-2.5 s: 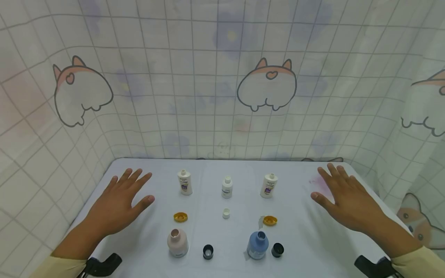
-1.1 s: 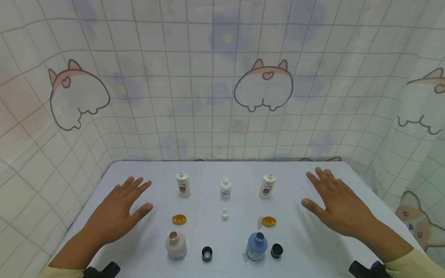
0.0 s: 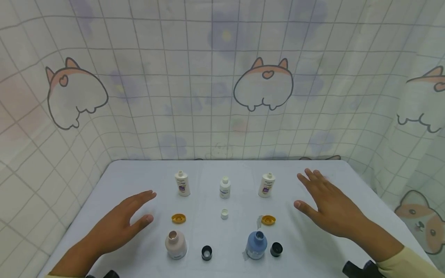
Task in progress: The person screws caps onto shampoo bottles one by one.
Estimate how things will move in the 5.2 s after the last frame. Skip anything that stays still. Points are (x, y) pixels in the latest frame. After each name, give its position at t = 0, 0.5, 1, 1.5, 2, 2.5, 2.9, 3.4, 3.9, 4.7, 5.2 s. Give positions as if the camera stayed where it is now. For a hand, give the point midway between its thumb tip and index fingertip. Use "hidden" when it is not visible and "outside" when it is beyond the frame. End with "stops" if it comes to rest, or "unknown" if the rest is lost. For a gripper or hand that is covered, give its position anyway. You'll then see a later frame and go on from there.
left hand: (156, 203) (160, 211) (162, 219) (165, 222) (167, 224) (168, 227) (170, 230) (172, 234) (174, 234) (176, 236) (178, 237)

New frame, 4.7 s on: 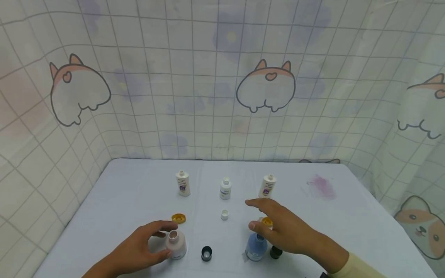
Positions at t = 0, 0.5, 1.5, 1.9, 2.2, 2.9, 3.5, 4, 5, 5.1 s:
right hand: (247, 212) (242, 214) (228, 221) (224, 223) (220, 227) (214, 234) (210, 240) (207, 244) (201, 248) (201, 248)

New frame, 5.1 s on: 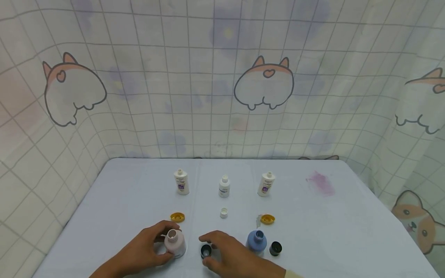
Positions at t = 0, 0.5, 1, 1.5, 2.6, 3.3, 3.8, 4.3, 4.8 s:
pale pink bottle: (175, 243) (175, 243) (175, 243) (175, 243) (181, 242) (188, 244) (192, 244) stops
black screw cap: (206, 251) (206, 250) (206, 250) (207, 248) (205, 242) (207, 236) (209, 235) stops
left hand: (179, 238) (178, 238) (178, 238) (178, 239) (184, 237) (190, 238) (194, 239) stops
right hand: (200, 247) (201, 247) (202, 248) (203, 246) (203, 238) (206, 233) (206, 231) stops

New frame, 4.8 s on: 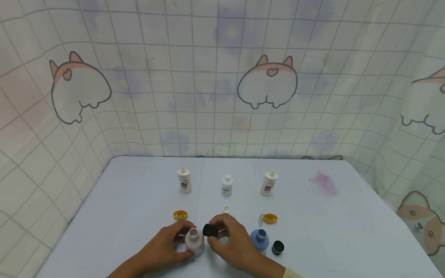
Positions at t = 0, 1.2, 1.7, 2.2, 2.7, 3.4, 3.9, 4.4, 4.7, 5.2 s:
black screw cap: (210, 230) (205, 230) (202, 229) (197, 228) (194, 231) stops
right hand: (209, 226) (202, 227) (199, 226) (194, 224) (192, 227) (191, 229) (195, 229) (191, 229) (194, 228) (190, 227)

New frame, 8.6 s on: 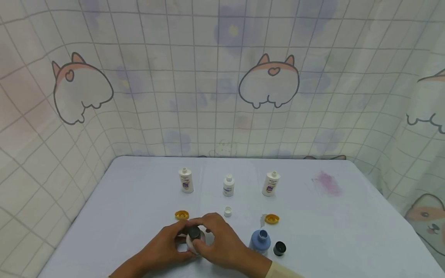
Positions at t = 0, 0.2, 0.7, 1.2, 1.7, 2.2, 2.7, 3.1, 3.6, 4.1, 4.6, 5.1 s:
pale pink bottle: (195, 243) (195, 243) (196, 244) (196, 243) (195, 243) (195, 243) (195, 243) (196, 243) (196, 243) (196, 243) (194, 238) (188, 233)
black screw cap: (195, 232) (195, 233) (195, 233) (195, 233) (194, 233) (195, 233) (195, 233) (195, 232) (194, 233) (195, 233) (193, 230) (186, 223)
left hand: (198, 236) (198, 236) (198, 235) (198, 235) (198, 236) (198, 235) (198, 236) (198, 236) (199, 236) (198, 235) (196, 234) (190, 227)

